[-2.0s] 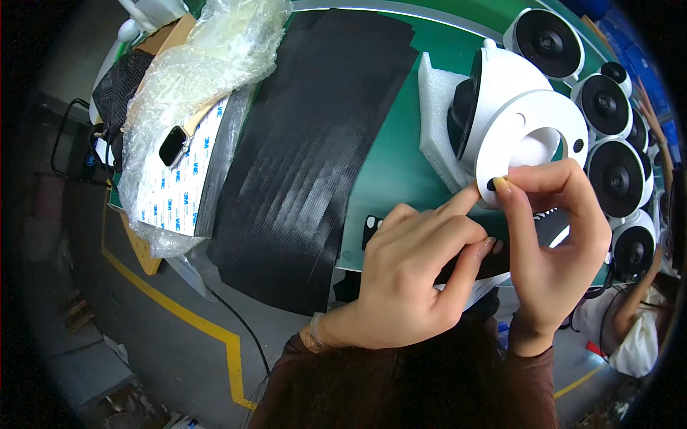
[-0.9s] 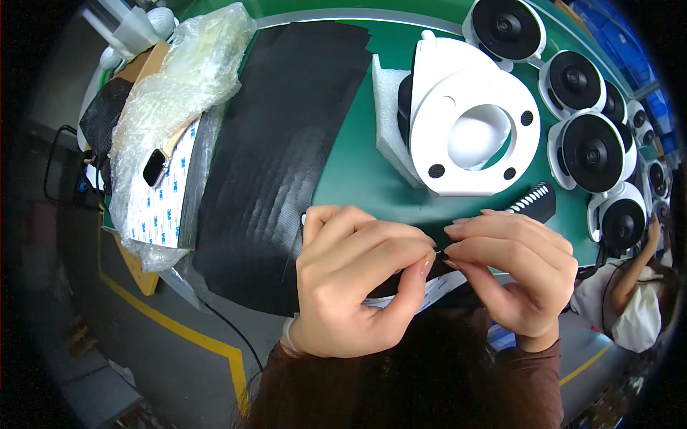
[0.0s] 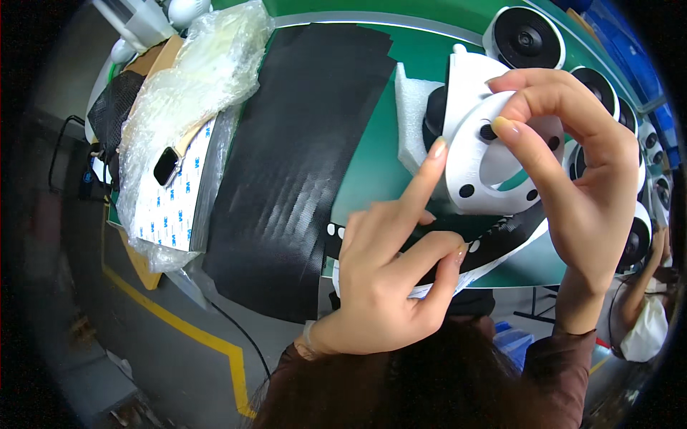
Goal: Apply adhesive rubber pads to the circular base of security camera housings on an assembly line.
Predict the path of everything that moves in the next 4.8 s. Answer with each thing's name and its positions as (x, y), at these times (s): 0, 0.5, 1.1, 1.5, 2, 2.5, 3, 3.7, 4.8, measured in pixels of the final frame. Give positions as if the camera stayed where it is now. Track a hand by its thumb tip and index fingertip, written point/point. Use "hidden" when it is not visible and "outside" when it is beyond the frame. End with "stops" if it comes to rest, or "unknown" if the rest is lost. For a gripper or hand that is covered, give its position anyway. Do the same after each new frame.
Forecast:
white round camera housing: (494, 134) (488, 131) (488, 134) (501, 129) outside outside (590, 47) stops
white round camera housing: (188, 11) (188, 11) (188, 11) (188, 11) (188, 11) (188, 11) (188, 11) outside (496, 118)
black strip of adhesive pads: (456, 257) (456, 254) (457, 259) (461, 254) (460, 244) (455, 243) (451, 248) (454, 252) (464, 234)
left hand: (439, 254)/(446, 247) (440, 254)/(447, 247) (450, 254)/(444, 254) (444, 247)/(442, 245) (448, 241)/(446, 234) (446, 244)/(445, 234) (440, 248)/(441, 238) (443, 251)/(440, 244) (450, 228)/(453, 225)
right hand: (507, 123)/(513, 119) (504, 124)/(509, 119) (502, 112)/(508, 98) (491, 140)/(498, 125) outside (435, 17)/(433, 17) outside outside (562, 103)/(540, 97)

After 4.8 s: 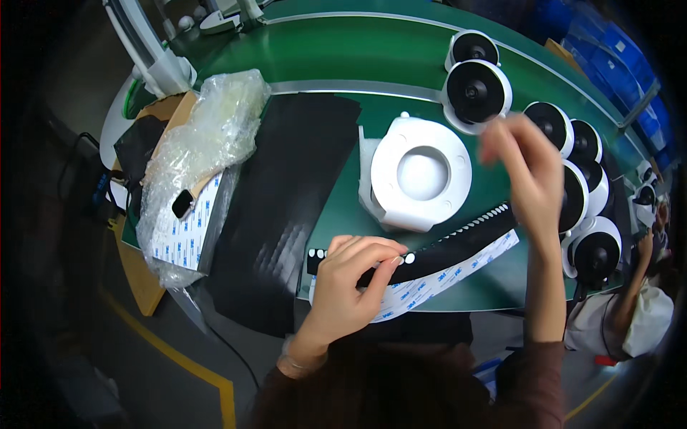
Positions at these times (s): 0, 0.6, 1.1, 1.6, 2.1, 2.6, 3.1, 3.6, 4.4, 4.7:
black strip of adhesive pads: (410, 264) (414, 295) (412, 293) (412, 291) (402, 270) (426, 269) (423, 269) (411, 279) (418, 290) (418, 288)
small black rubber pad: hidden hidden (413, 283) (414, 281) (416, 246) (417, 207) (416, 206) stops
left hand: (397, 259)/(400, 257) (402, 289)/(406, 285) (393, 285)/(397, 283) (393, 284)/(396, 283) (382, 265)/(385, 263) (417, 271)/(413, 261) (419, 269)/(416, 258) (398, 280)/(395, 273) (402, 283)/(405, 279) (404, 281)/(407, 278)
right hand: (485, 149)/(472, 147) (436, 289)/(435, 280) (430, 289)/(434, 277) (429, 284)/(431, 275) (435, 286)/(436, 278) (431, 208)/(432, 197) (429, 206)/(431, 197) (463, 218)/(458, 199) (442, 289)/(441, 270) (441, 287)/(440, 270)

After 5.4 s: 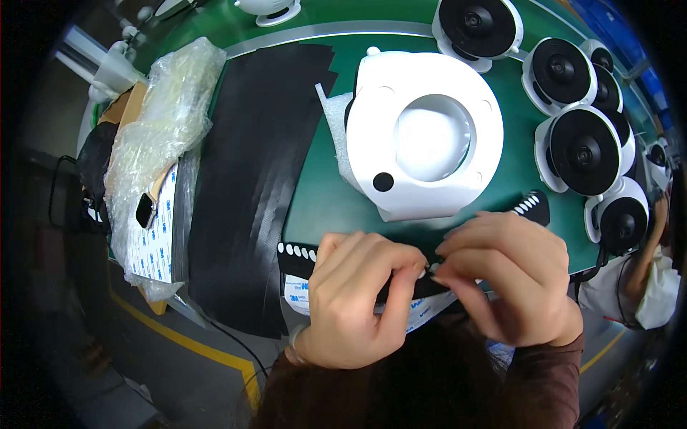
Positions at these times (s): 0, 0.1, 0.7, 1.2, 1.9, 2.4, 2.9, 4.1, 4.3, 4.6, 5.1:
black strip of adhesive pads: (426, 282) (433, 289) (423, 273) (432, 264) (422, 276) (443, 300) (442, 291) (429, 261) (429, 263) (433, 265) (438, 268)
small black rubber pad: (383, 181) (383, 181) (376, 193) (387, 198) (391, 183) (384, 173) (384, 173) (383, 180) (383, 186) (391, 190) (395, 185)
small black rubber pad: (432, 270) (439, 260) (484, 193) (480, 193) (477, 179) (474, 174) (474, 174) (475, 176) (473, 182) (481, 182) (485, 181)
small black rubber pad: hidden hidden hidden hidden hidden hidden (450, 283) (490, 136) (493, 112) stops
left hand: (407, 265)/(413, 265) (414, 273)/(418, 272) (399, 264)/(404, 254) (414, 260)/(417, 246) (400, 270)/(403, 260) (418, 297)/(426, 292) (424, 279)/(428, 282) (400, 262)/(407, 258) (409, 264)/(413, 258) (415, 267)/(419, 259) (420, 267)/(417, 260)
right hand: (450, 275)/(457, 267) (456, 278)/(465, 270) (502, 193)/(502, 185) (492, 195)/(497, 187) (486, 165)/(506, 120) (469, 291)/(466, 282) (468, 286)/(471, 273) (540, 169)/(540, 167) (505, 109)/(502, 110) (503, 109)/(503, 110) (494, 107)/(504, 71)

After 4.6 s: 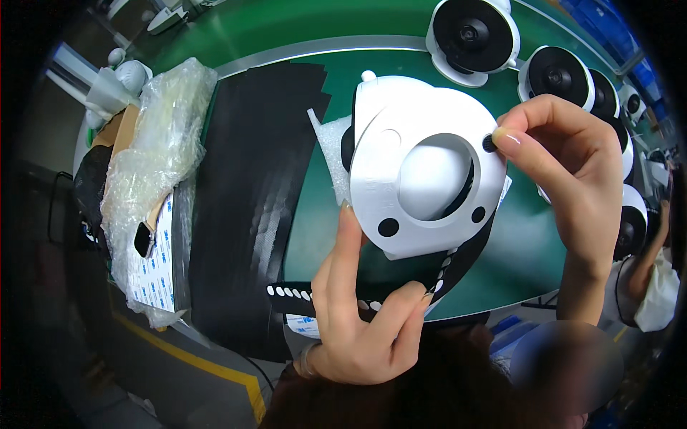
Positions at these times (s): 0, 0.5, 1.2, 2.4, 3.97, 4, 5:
white round camera housing: (425, 166) (432, 166) (428, 164) (428, 164) (425, 177) (426, 175) outside
black strip of adhesive pads: (432, 294) (436, 297) (419, 316) (445, 323) (443, 295) (443, 294) (455, 295)
small black rubber pad: (388, 227) (391, 221) (385, 212) (385, 212) (404, 218) (402, 217) hidden
small black rubber pad: (489, 143) (494, 143) (486, 144) (486, 144) (496, 163) (497, 162) hidden
small black rubber pad: hidden hidden hidden (448, 311) (410, 144) (410, 144) hidden
left hand: (414, 296)/(418, 289) (419, 296)/(416, 290) (393, 319)/(396, 316) (417, 305)/(430, 309) (430, 289)/(422, 285) (430, 288)/(423, 284) (444, 304)/(446, 295)
right hand: (501, 138)/(500, 137) (491, 136)/(501, 93) (529, 200)/(506, 166) (467, 307)/(474, 303) (413, 136)/(407, 134) (409, 146)/(407, 145) (393, 31)/(393, 34)

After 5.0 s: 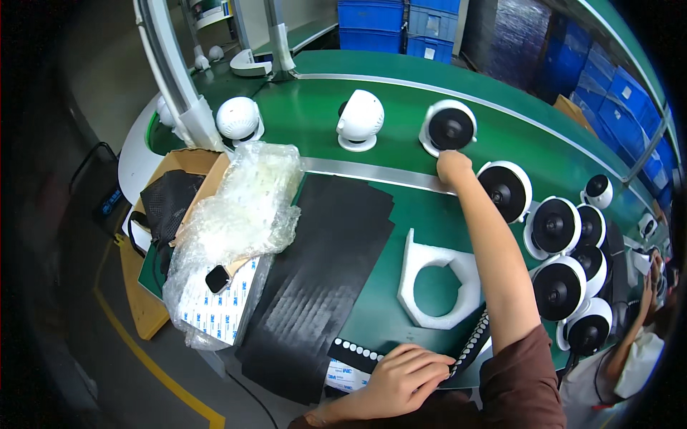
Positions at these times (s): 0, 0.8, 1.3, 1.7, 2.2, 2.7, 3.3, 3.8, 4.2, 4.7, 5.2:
white round camera housing: (449, 129) (499, 140) stops
white round camera housing: (239, 120) (239, 120) (272, 112) (317, 106) (450, 290) stops
black strip of adhesive pads: (451, 370) (434, 351) (396, 365) (447, 345) (423, 349) (433, 369) (440, 373) (448, 373) (443, 372) (436, 361) (442, 357)
left hand: (442, 376)/(444, 369) (443, 359)/(442, 351) (434, 348)/(433, 339) (447, 348)/(443, 344) (439, 337)/(425, 328) (433, 370)/(430, 365) (430, 370)/(435, 364) (432, 367)/(434, 363) (431, 367)/(434, 364) (422, 364)/(429, 358) (428, 362)/(435, 353)
right hand: (443, 164)/(442, 165) (296, 139)/(303, 97) (268, 135)/(277, 91) (358, 53)/(348, 84) (473, 237)/(471, 230) (490, 330)/(483, 319) (457, 368)/(459, 364) (469, 363)/(473, 358) (462, 371)/(465, 361) (519, 308)/(519, 304) (491, 277)/(493, 274)

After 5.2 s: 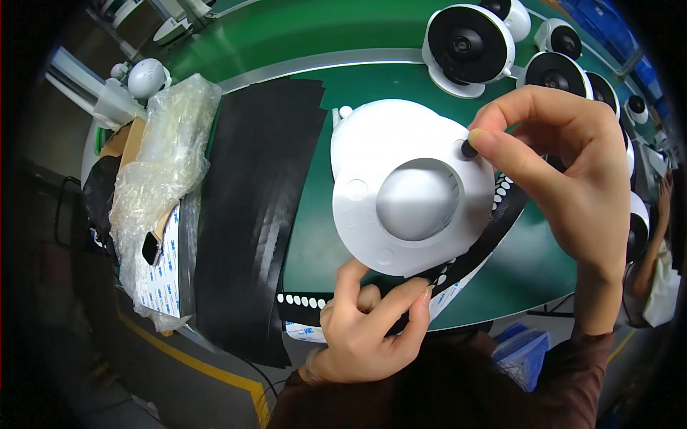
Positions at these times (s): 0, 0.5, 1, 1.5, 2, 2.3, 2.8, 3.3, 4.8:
black strip of adhesive pads: (432, 287) (431, 287) (424, 335) (432, 332) (431, 318) (427, 300) (431, 299) (431, 301) (435, 323)
small black rubber pad: hidden hidden hidden hidden hidden (508, 224) (478, 220) (469, 224) (467, 215)
left hand: (413, 296)/(418, 283) (419, 296)/(424, 282) (401, 336)/(409, 326) (414, 326)/(416, 322) (413, 311)/(414, 307) (415, 294)/(415, 289) (418, 297)/(417, 291) (420, 300)/(419, 293) (411, 320)/(414, 314)
right hand: (477, 141)/(481, 137) (471, 146)/(479, 139) (530, 201)/(523, 153) (459, 328)/(457, 319) (455, 316)/(460, 307) (519, 231)/(518, 225) (494, 216)/(492, 208) (487, 215)/(513, 173) (470, 318)/(473, 308)

